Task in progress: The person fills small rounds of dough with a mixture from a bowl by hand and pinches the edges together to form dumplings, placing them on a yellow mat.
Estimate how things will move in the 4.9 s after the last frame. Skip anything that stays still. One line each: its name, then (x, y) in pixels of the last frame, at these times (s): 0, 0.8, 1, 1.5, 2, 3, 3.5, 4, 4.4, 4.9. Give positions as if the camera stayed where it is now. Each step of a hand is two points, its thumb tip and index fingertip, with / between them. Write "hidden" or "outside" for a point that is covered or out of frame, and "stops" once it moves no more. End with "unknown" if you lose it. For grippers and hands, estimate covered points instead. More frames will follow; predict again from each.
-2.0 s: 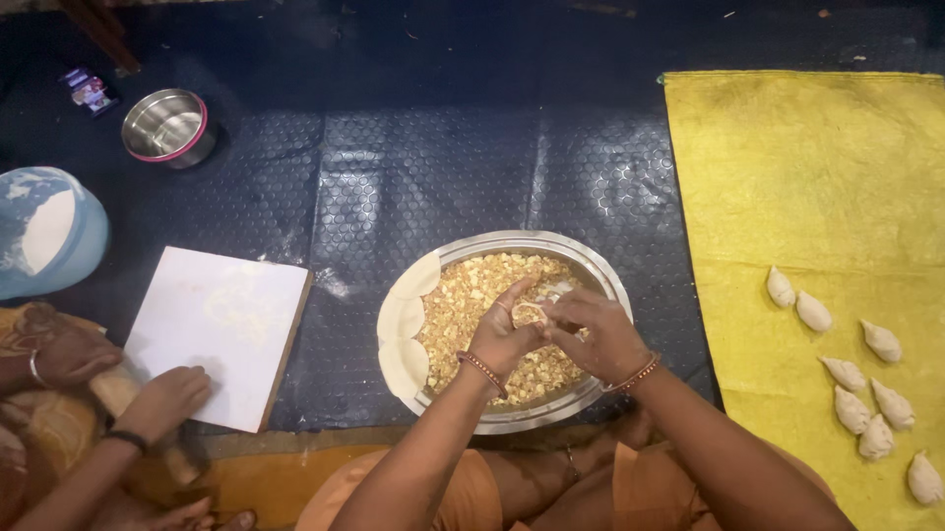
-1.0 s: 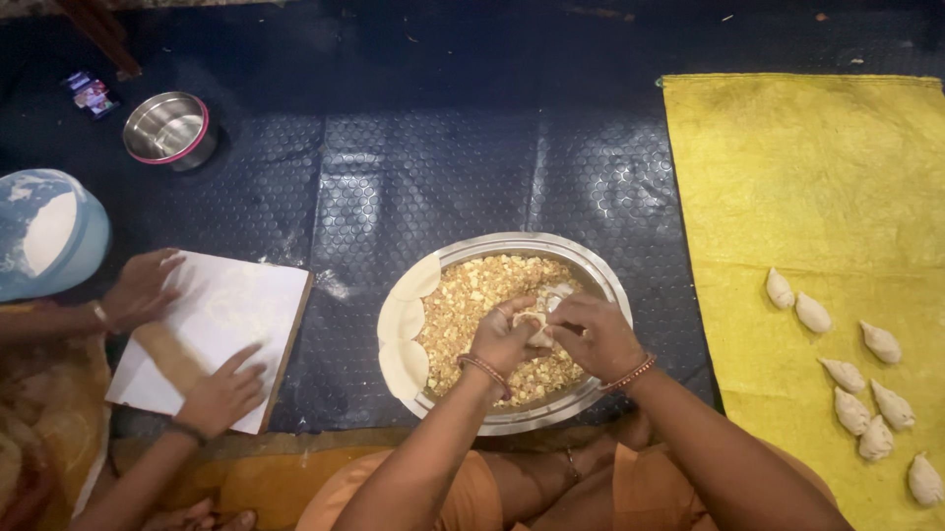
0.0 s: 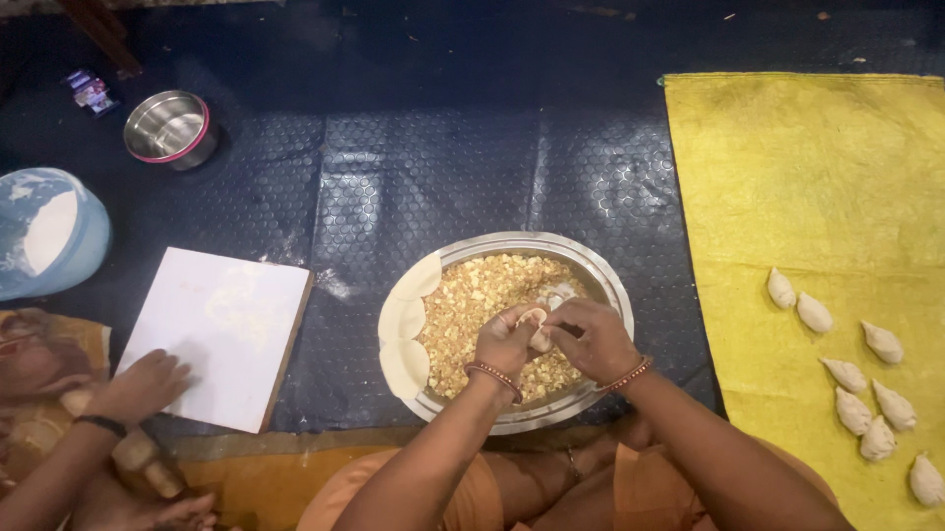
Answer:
teardrop-shaped filled dumpling: (536, 327) (549, 318) (545, 316) (546, 320) (550, 323) (539, 337) (549, 331) (545, 324) (555, 329) (553, 335)
left hand: (535, 320)/(543, 308) (545, 324)/(552, 296) (544, 321)/(551, 298) (544, 324)/(554, 293) (547, 331)/(556, 299) (531, 330)/(546, 320) (541, 331)/(558, 307) (544, 325)/(554, 301) (533, 318)/(551, 306) (523, 316)/(552, 314)
right hand: (547, 331)/(547, 323) (560, 316)/(560, 308) (556, 318)/(559, 312) (558, 322)/(557, 313) (562, 318)/(565, 314) (545, 336)/(544, 327) (555, 324)/(561, 316) (549, 327)/(551, 314) (562, 318)/(560, 312) (558, 325)/(560, 317)

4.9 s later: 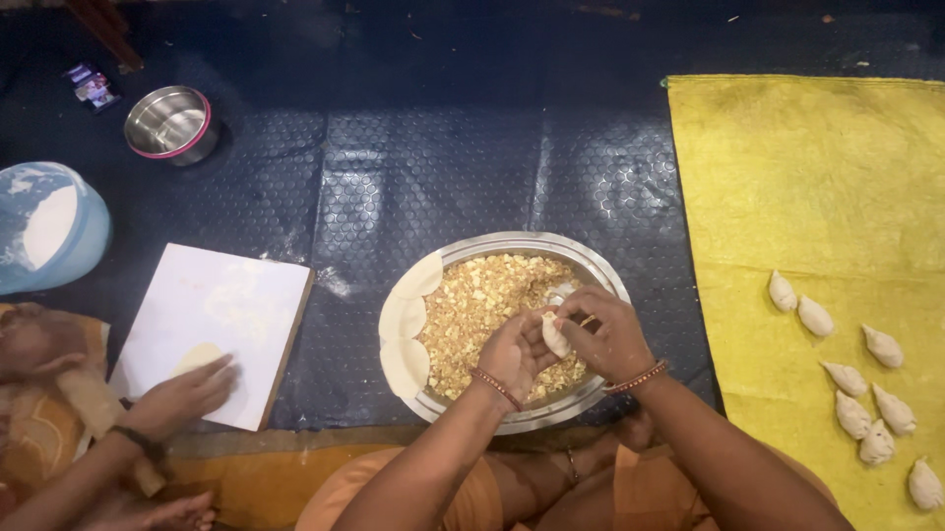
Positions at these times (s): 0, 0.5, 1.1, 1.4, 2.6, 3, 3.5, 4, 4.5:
left hand: (526, 314)/(554, 312) (542, 327)/(550, 318) (547, 323)/(556, 313) (544, 320)/(547, 317) (544, 326)/(549, 322) (544, 320)/(544, 317) (539, 321)/(554, 321) (547, 320)/(557, 322) (549, 323)/(556, 321)

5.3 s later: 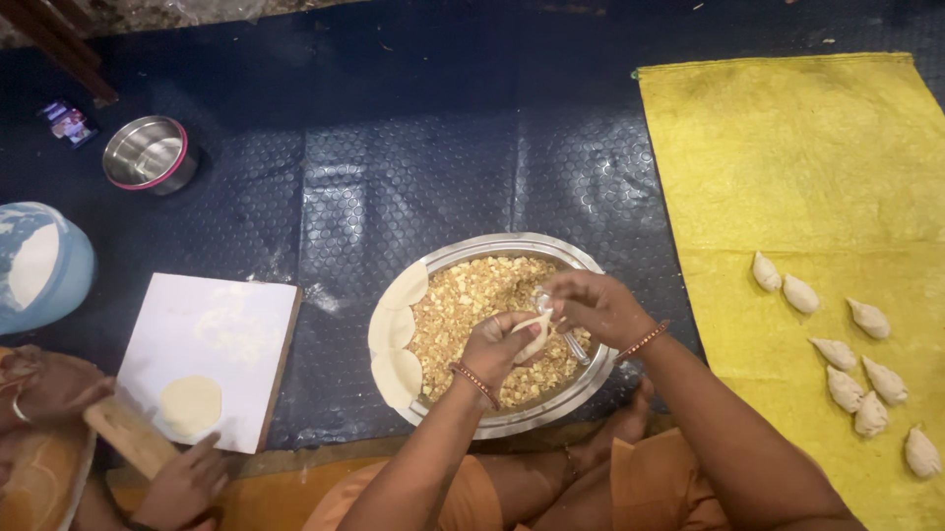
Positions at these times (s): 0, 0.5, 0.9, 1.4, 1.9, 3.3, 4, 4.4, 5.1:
teardrop-shaped filled dumpling: (533, 335) (614, 257) (709, 313) (812, 373) stops
round dough wrapper: (396, 378) (396, 378) (396, 378) (396, 378) (394, 377) (428, 290) (446, 298) (464, 302) (489, 309)
metal spoon: (563, 326) (563, 326) (563, 326) (563, 326) (563, 326) (559, 320) (581, 311) (574, 304) (569, 267)
left hand: (534, 325)/(540, 321) (522, 311)/(536, 301) (562, 355)/(559, 339) (372, 307)/(355, 308) (382, 367)/(367, 364) (391, 276)/(424, 252) (419, 284)/(435, 275) (445, 285)/(459, 282) (464, 287)/(483, 281)
right hand: (554, 307)/(542, 291) (600, 266)/(596, 258) (743, 325)/(789, 310) (620, 279)/(636, 263) (601, 282)/(612, 265) (567, 340)/(576, 336) (595, 326)/(592, 320) (581, 308)/(577, 304) (589, 278)/(582, 272)

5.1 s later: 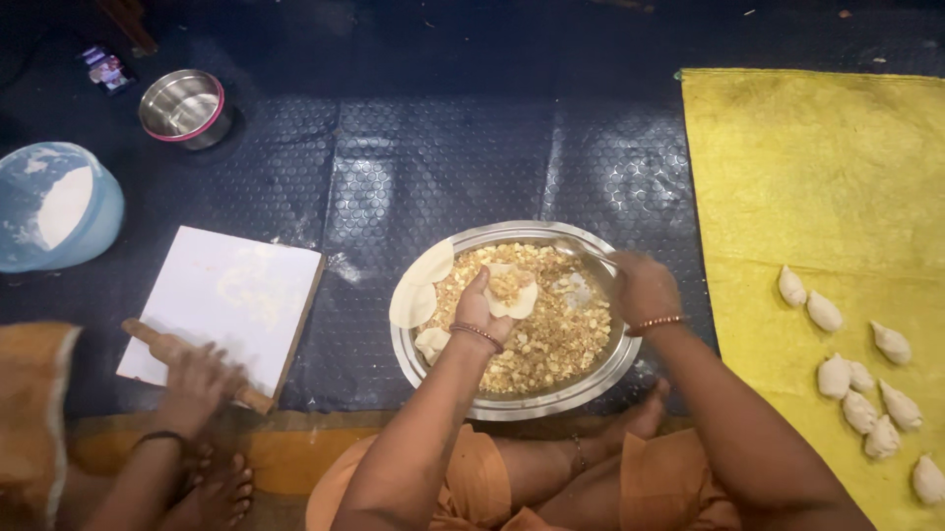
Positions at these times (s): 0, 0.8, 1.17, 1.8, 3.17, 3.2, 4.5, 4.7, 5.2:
round dough wrapper: (509, 291) (502, 290) (514, 293) (504, 286) (520, 291) (522, 294) (535, 307) (537, 308) (542, 316)
metal spoon: (594, 255) (595, 297) (555, 283) (556, 267) (593, 303) (591, 301) (581, 309) stops
left hand: (484, 268)/(504, 264) (484, 269)/(498, 266) (489, 273)/(507, 268) (485, 269)/(499, 262) (499, 272)/(515, 266) (504, 273)/(518, 268) (525, 291)/(538, 286) (527, 290)/(542, 284) (550, 308)/(551, 299)
right hand: (613, 267)/(606, 261) (607, 302)/(593, 295) (581, 295)/(565, 276) (594, 284)/(578, 267) (611, 307)/(601, 286) (605, 305)/(597, 284) (565, 313)/(554, 295) (567, 312)/(558, 288) (571, 311)/(565, 297)

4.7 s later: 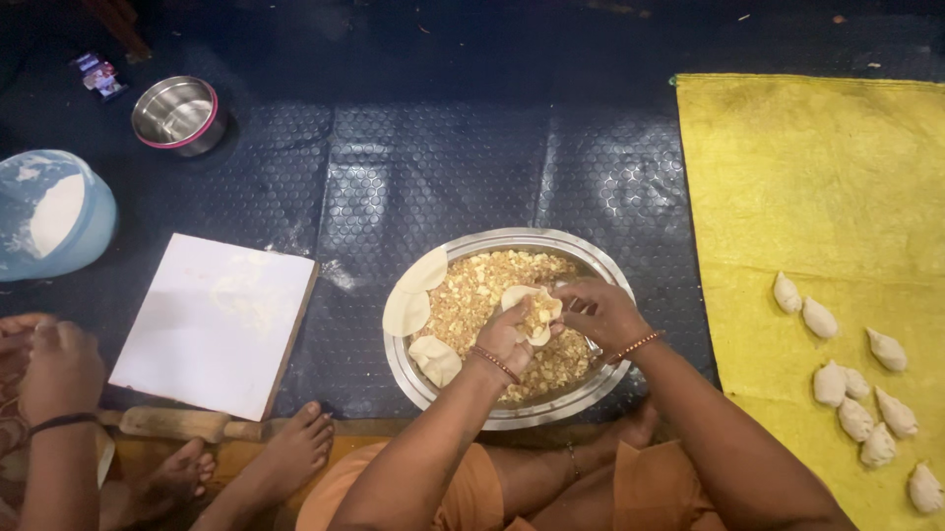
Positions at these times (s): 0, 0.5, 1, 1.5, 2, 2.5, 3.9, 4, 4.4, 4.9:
left hand: (525, 297)/(539, 290) (547, 315)/(548, 305) (553, 319)/(544, 304) (552, 319)/(543, 307) (547, 318)/(542, 305) (554, 325)/(548, 298) (558, 330)/(552, 305) (559, 330)/(553, 308) (556, 327)/(552, 307) (553, 325)/(554, 306)
right hand: (564, 319)/(555, 295) (568, 318)/(562, 304) (565, 319)/(564, 310) (567, 313)/(564, 307) (562, 319)/(561, 311) (563, 317)/(560, 306) (563, 326)/(565, 319) (563, 328)/(565, 321) (566, 339)/(564, 322) (564, 321)/(566, 315)

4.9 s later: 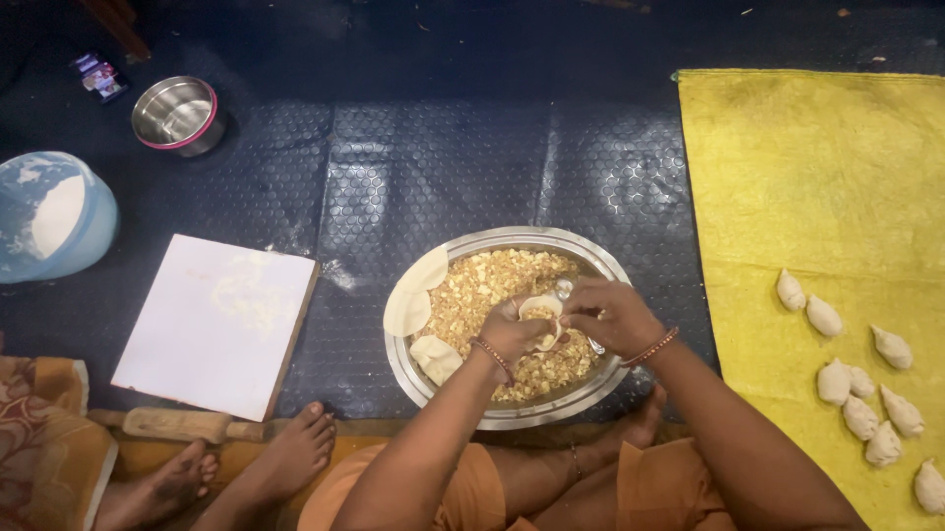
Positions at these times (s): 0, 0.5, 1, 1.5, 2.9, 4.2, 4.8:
left hand: (553, 325)/(554, 307) (556, 332)/(555, 304) (546, 313)/(553, 299) (553, 323)/(550, 298) (552, 322)/(550, 305) (537, 307)/(539, 293) (534, 308)/(530, 290)

